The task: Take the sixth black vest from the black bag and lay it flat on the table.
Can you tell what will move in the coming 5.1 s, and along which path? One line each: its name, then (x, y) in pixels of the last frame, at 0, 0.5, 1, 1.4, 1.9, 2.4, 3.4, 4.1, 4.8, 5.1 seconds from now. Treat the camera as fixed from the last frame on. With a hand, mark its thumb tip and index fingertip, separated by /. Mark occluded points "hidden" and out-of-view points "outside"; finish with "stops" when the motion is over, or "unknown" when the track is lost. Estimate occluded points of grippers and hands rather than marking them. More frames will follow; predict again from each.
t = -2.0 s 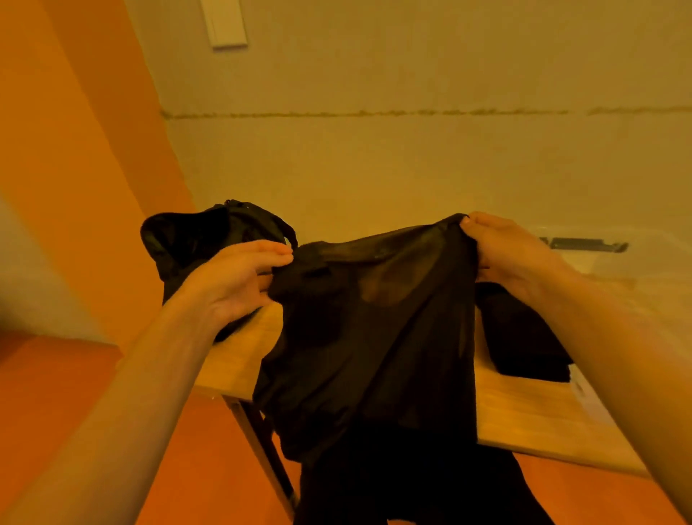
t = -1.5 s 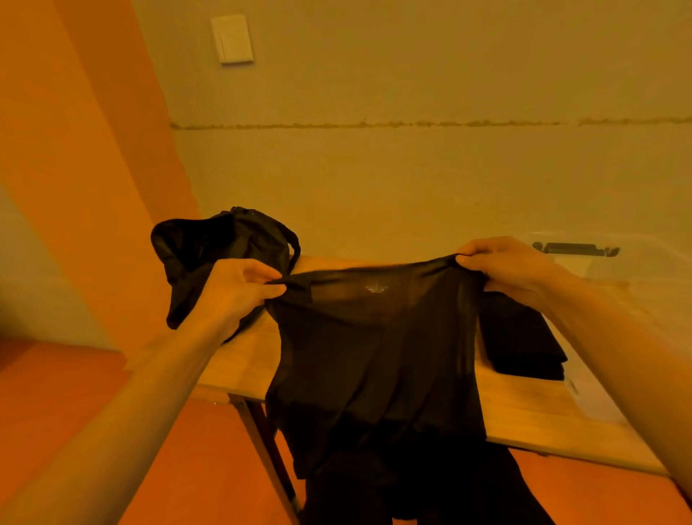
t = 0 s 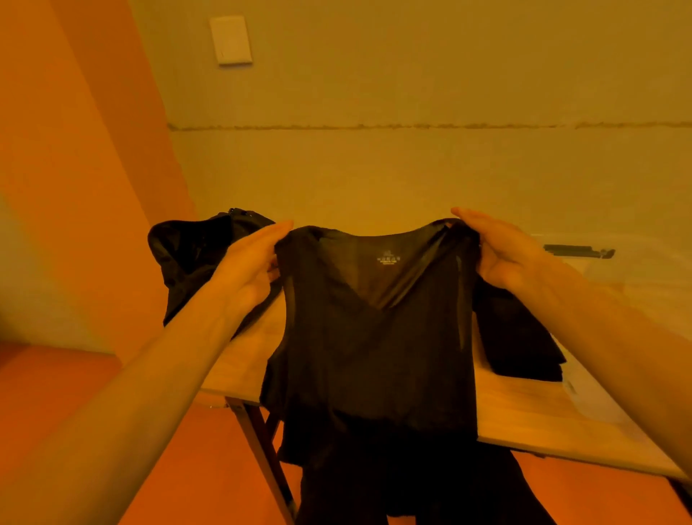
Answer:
black V-neck vest: (376, 346) (397, 354) (384, 278) (377, 190) (377, 187) (384, 140) outside outside (358, 299) (359, 324)
right hand: (452, 215)/(447, 213) (463, 189)/(477, 194) (513, 7)/(503, 22) outside outside outside unknown

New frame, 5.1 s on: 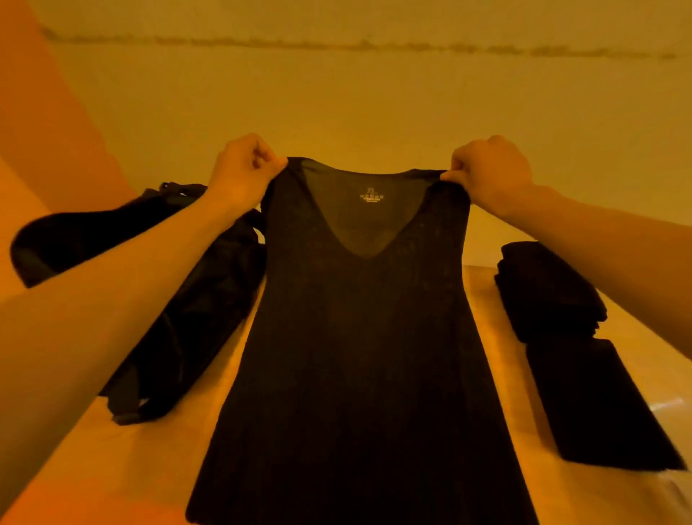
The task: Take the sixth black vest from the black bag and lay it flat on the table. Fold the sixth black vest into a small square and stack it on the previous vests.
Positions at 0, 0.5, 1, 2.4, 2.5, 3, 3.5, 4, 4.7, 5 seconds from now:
black V-neck vest: (362, 363) (379, 331) (375, 357) (397, 479) (393, 478) (391, 472) (382, 452) (383, 472) (385, 460) (387, 471)
left hand: (285, 157)/(278, 163) (317, 142)/(312, 148) (376, 350)/(350, 307) outside outside/(231, 520) outside outside outside outside outside
right hand: (441, 173)/(461, 182) (455, 152)/(476, 159) (388, 348)/(400, 309) outside outside outside outside outside outside outside

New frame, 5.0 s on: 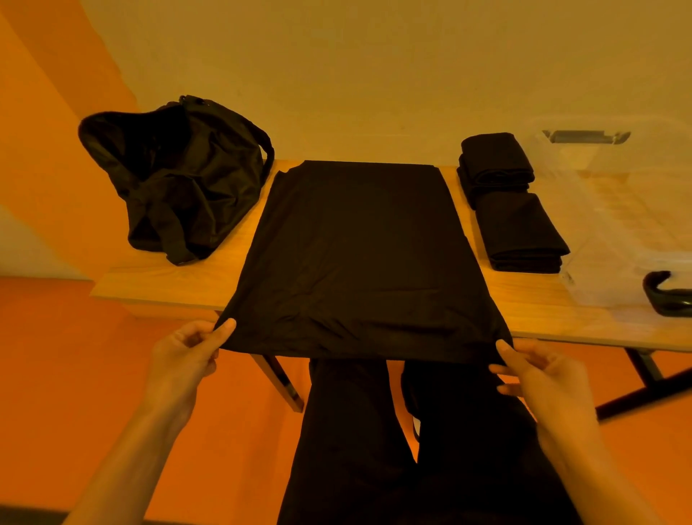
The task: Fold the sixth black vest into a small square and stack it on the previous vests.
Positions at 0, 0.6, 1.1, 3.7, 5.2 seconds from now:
black V-neck vest: (364, 260) (358, 213) outside (350, 262) (355, 224)
left hand: (234, 320)/(226, 342) (236, 195)/(224, 199) outside (166, 265)/(176, 261) (336, 238)/(308, 210)
right hand: (499, 343)/(497, 347) (492, 190)/(485, 197) outside (541, 269)/(529, 279) (374, 238)/(398, 211)

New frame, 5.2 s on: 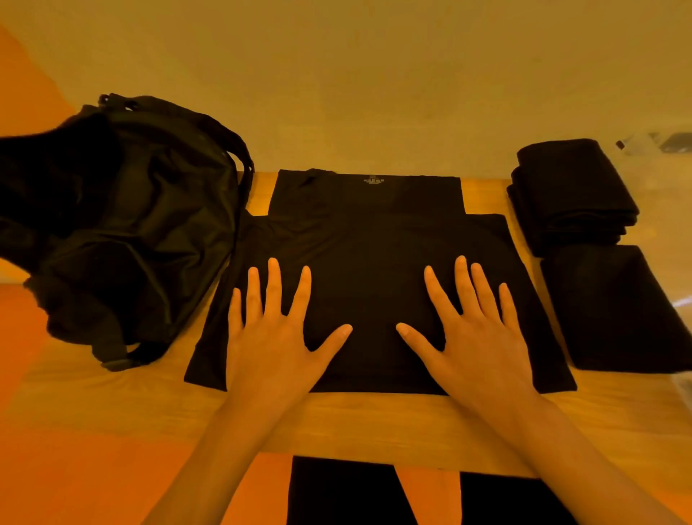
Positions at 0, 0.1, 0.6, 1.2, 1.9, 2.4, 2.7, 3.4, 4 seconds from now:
black V-neck vest: (373, 292) (376, 304) (386, 351) (383, 344) (383, 345) (384, 342) (378, 338) (372, 324) (371, 326)
left hand: (347, 322)/(304, 264) (349, 341)/(305, 277) (335, 384)/(292, 314) (246, 270)/(242, 262) (219, 229)/(211, 234) (336, 300)/(308, 262) (319, 271)/(292, 232) (290, 195)/(280, 194) (305, 209)/(306, 205)
right hand: (403, 321)/(431, 265) (409, 340)/(435, 281) (419, 404)/(443, 328) (509, 266)/(517, 264) (542, 239)/(544, 237) (404, 297)/(408, 243) (375, 240)/(381, 220) (362, 221)/(368, 199) (362, 222)/(367, 199)

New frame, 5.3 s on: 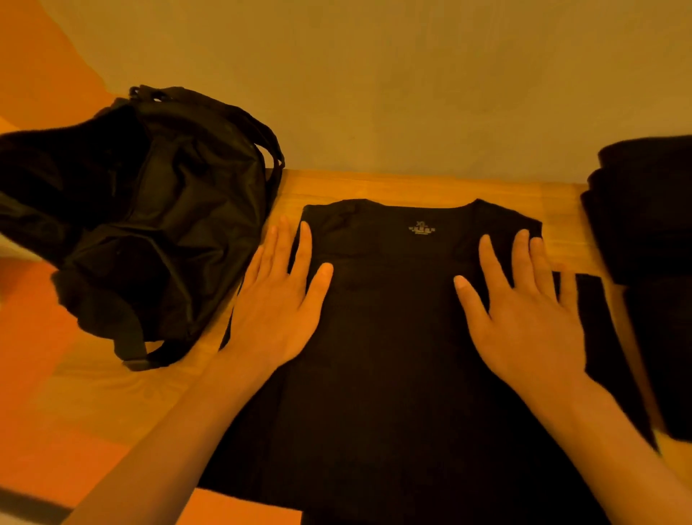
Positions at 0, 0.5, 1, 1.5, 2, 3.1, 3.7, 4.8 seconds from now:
black V-neck vest: (416, 363) (414, 372) (410, 375) (412, 370) (412, 365) (421, 403) (420, 401) (418, 391)
left hand: (327, 267)/(302, 222) (348, 427)/(313, 347) (317, 366)/(304, 325) (345, 211)/(331, 211) (345, 195)/(342, 197) (325, 318)/(327, 306) (323, 309)/(329, 293) (361, 320)/(332, 254)
right hand: (460, 279)/(489, 235) (446, 338)/(479, 281) (342, 246)/(339, 211) (503, 219)/(518, 221) (506, 204)/(505, 207) (527, 328)/(526, 315) (549, 348)/(523, 336) (494, 298)/(522, 250)

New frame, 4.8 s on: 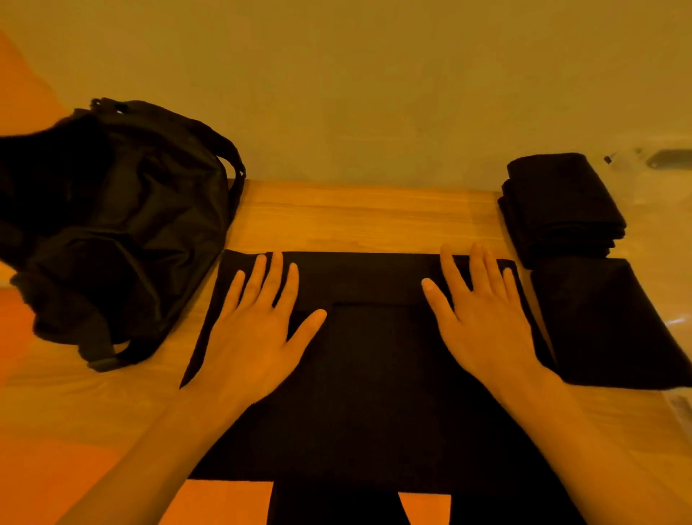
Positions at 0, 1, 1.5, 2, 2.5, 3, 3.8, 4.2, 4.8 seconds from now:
black V-neck vest: (373, 366) (353, 374) (349, 369) (348, 373) (357, 382) (382, 384) (367, 396) (366, 447) (364, 343)
left hand: (320, 306)/(293, 252) (245, 429)/(214, 368) (440, 295)/(420, 240) (521, 334)/(524, 284) (541, 336)/(532, 276) (249, 504)/(234, 407) unknown
right hand: (430, 282)/(452, 244) (218, 287)/(208, 258) (459, 349)/(467, 295) (489, 449)/(501, 387) (509, 511)/(514, 428) (546, 502)/(543, 461) outside/(593, 500) (624, 435)/(602, 417) (530, 280)/(526, 279)

